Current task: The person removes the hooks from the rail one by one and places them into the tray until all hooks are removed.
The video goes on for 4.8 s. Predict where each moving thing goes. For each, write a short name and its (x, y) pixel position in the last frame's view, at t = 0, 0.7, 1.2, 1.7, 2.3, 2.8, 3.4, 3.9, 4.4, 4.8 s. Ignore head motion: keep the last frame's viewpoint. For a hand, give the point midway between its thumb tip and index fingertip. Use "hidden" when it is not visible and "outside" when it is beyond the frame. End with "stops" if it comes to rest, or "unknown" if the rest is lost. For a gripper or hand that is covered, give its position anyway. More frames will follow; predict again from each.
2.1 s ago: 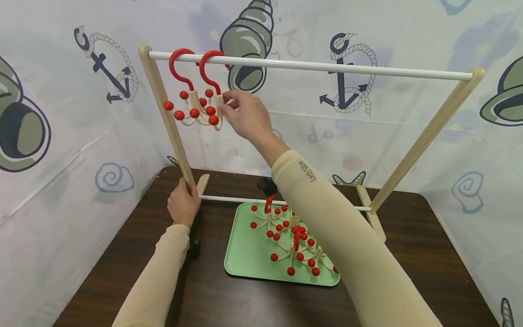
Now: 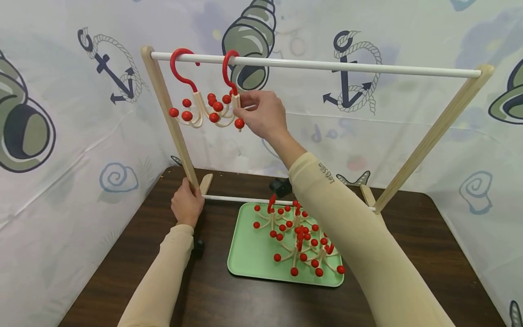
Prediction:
cream multi-prong hanger with red hook and ball tips: (236, 102) (246, 98) (253, 116) (271, 150) (254, 231) (258, 246) (267, 249) stops
right hand: (230, 103) (240, 98) (247, 117) (260, 150) (242, 230) (251, 246) (258, 248) (258, 250) (262, 252) (244, 218)

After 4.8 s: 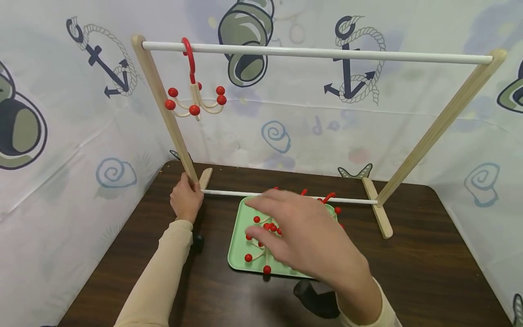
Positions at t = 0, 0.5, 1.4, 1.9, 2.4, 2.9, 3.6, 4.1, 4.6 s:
cream multi-prong hanger with red hook and ball tips: (195, 91) (195, 91) (202, 90) (214, 74) (237, 129) (239, 194) (239, 212) (243, 216) (235, 218)
right hand: (240, 216) (201, 103) (194, 95) (206, 82) (227, 133) (229, 195) (231, 213) (233, 213) (238, 212)

